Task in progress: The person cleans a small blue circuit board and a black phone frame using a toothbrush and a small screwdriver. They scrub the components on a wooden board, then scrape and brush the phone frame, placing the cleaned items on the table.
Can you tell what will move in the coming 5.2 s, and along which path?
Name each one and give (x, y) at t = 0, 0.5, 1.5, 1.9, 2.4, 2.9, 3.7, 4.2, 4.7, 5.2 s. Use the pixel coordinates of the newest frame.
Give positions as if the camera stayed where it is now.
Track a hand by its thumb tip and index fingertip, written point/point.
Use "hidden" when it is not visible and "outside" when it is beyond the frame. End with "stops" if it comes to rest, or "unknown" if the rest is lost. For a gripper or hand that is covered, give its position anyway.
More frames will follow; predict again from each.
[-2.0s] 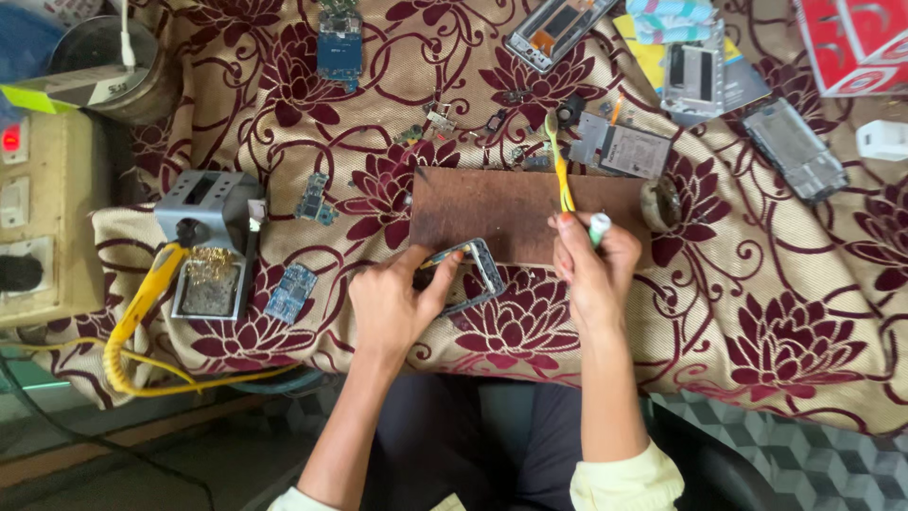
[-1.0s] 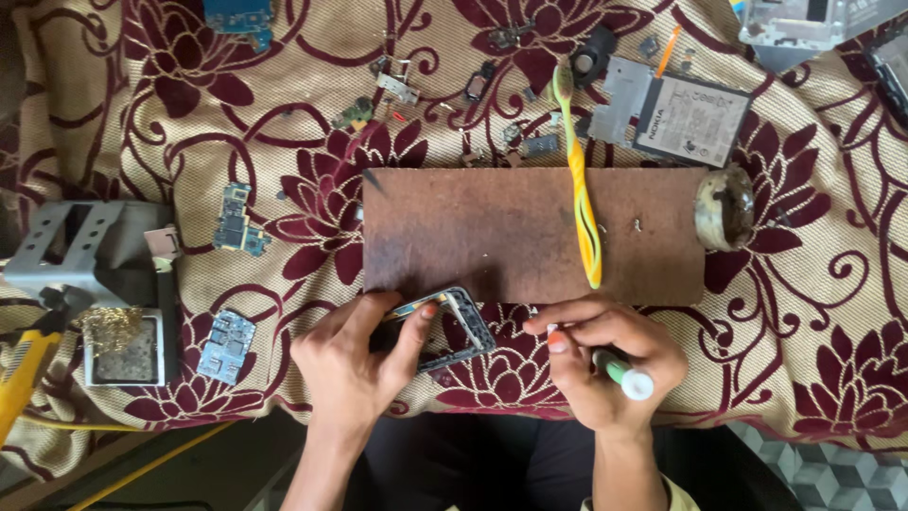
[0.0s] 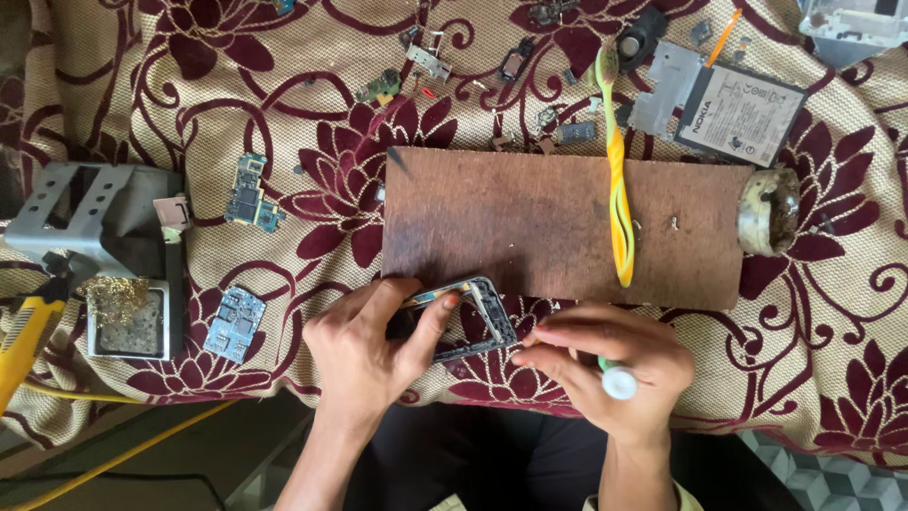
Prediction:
black phone frame: (451, 322) (449, 323) (445, 321) (445, 323) (445, 324) (444, 325) (400, 327) stops
small green screwdriver with white cap: (610, 372) (592, 367) (578, 357) (573, 353) (564, 362) (577, 365) (573, 290) (578, 325) (549, 327) (569, 349)
left hand: (449, 294)/(412, 293) (447, 296)/(414, 295) (446, 296)/(411, 300) (445, 296)/(411, 301) (448, 299)/(412, 297) (449, 301)/(413, 299) (486, 360)/(484, 341) (492, 364)/(490, 341) (498, 348)/(498, 318) (501, 327)/(511, 332)
right hand: (518, 356)/(549, 327) (511, 347)/(536, 319) (515, 326)/(536, 314) (514, 332)/(534, 305) (514, 330)/(525, 306) (521, 326)/(533, 316) (526, 272)/(523, 259) (526, 307)/(528, 298) (520, 301)/(528, 291) (530, 309)/(537, 302)

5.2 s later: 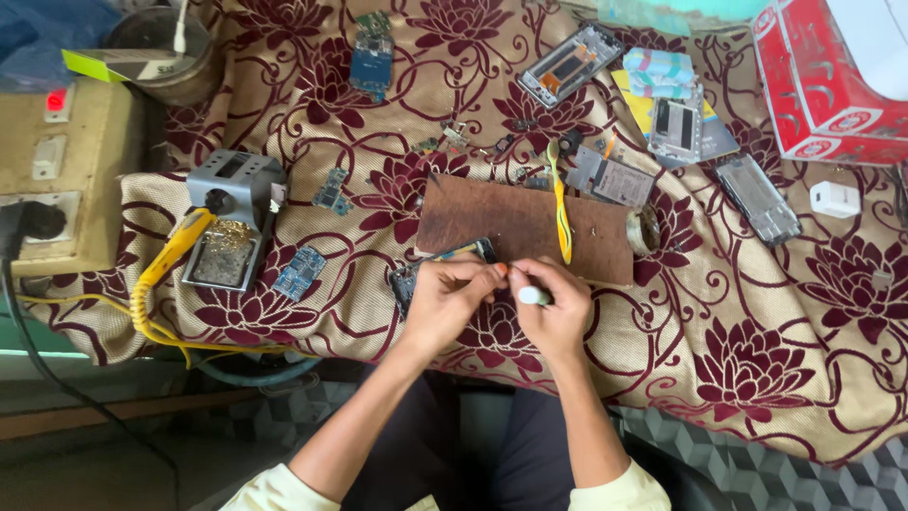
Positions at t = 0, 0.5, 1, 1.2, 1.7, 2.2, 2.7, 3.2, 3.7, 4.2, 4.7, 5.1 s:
small green screwdriver with white cap: (539, 297) (541, 288) (537, 292) (537, 294) (541, 297) (558, 299) (564, 309) (569, 311) (557, 322) (560, 327) (552, 327) (550, 321)
tiny orange phone component: hidden hidden hidden hidden hidden (508, 287) (508, 296) (509, 304) (510, 313) (510, 315) hidden hidden
left hand: (501, 271)/(504, 283) (503, 274)/(502, 267) (498, 275)/(499, 272) (497, 274)/(497, 271) (496, 267)/(499, 271) (499, 278)/(504, 284) (500, 293)/(503, 290) (506, 297)/(508, 289) (495, 301)/(501, 295) (501, 310)/(502, 287) (507, 316)/(516, 297) (503, 314)/(516, 302)
right hand: (515, 272)/(520, 264) (515, 270)/(514, 266) (516, 272)/(515, 265) (513, 273)/(513, 268) (511, 276)/(514, 262) (521, 286)/(516, 281) (528, 298)/(524, 293) (525, 303)/(527, 303) (519, 313)/(518, 317) (521, 316)/(519, 321) (514, 320)/(508, 330) (513, 319)/(513, 332)

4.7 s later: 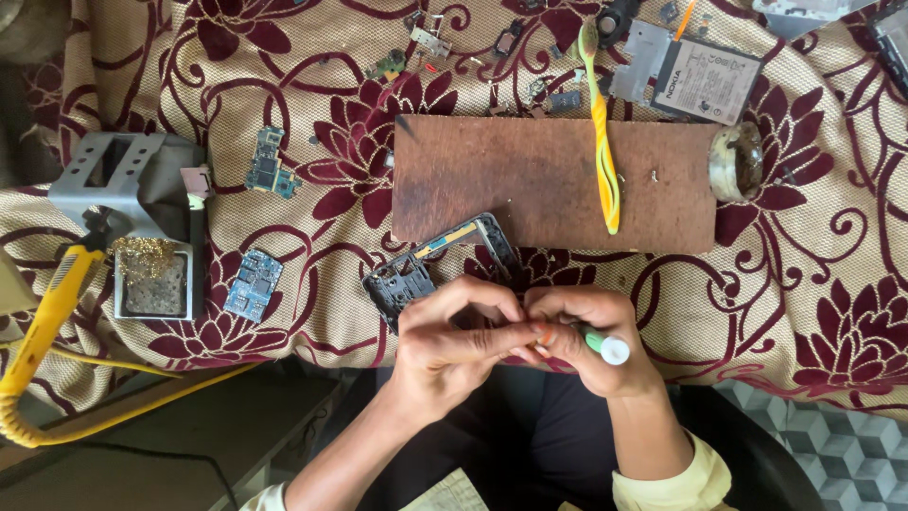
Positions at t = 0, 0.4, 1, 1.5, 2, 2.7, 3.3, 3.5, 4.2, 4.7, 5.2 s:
black phone frame: (440, 270) (440, 270) (440, 270) (440, 270) (440, 270) (440, 270) (440, 270) (440, 270) (474, 283) (489, 279) (461, 279)
small green screwdriver with white cap: (596, 341) (592, 337) (581, 332) (591, 326) (621, 328) (619, 350) (629, 336) (626, 333) (779, 306) outside outside
tiny orange phone component: hidden hidden hidden hidden (538, 318) (544, 321) (545, 330) (542, 332) (675, 290) hidden hidden
left hand: (528, 346)/(540, 331) (522, 344)/(540, 340) (506, 343)/(529, 337) (517, 321)/(524, 306) (527, 325)/(531, 306) (529, 335)/(534, 317) (526, 332)/(538, 328) (525, 333)/(537, 331) (490, 325)/(425, 247) (499, 317)/(454, 264) (480, 321)/(429, 271)
right hand: (540, 335)/(533, 337) (537, 341)/(539, 347) (528, 349)/(536, 346) (539, 332)/(540, 335) (554, 324)/(551, 320) (544, 311)/(559, 312) (556, 329)/(561, 329) (553, 333)/(560, 331) (694, 296)/(696, 293) outside outside

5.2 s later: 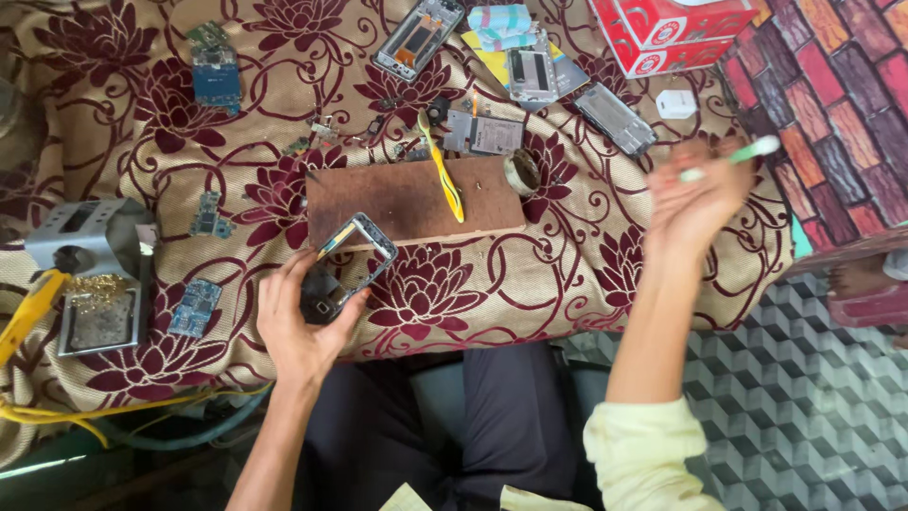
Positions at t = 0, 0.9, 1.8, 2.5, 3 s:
black phone frame: (345, 268) (349, 271) (367, 284) stops
small green screwdriver with white cap: (731, 158) (475, 256) (452, 276) stops
left hand: (363, 292)/(316, 254) (361, 305)/(296, 243) (374, 312)/(347, 271) (379, 310)/(347, 273) (383, 317)/(349, 266)
right hand: (711, 154)/(719, 152) (454, 258)/(449, 243) (432, 280)/(426, 265) (417, 300)/(406, 276) (444, 286)/(435, 267)

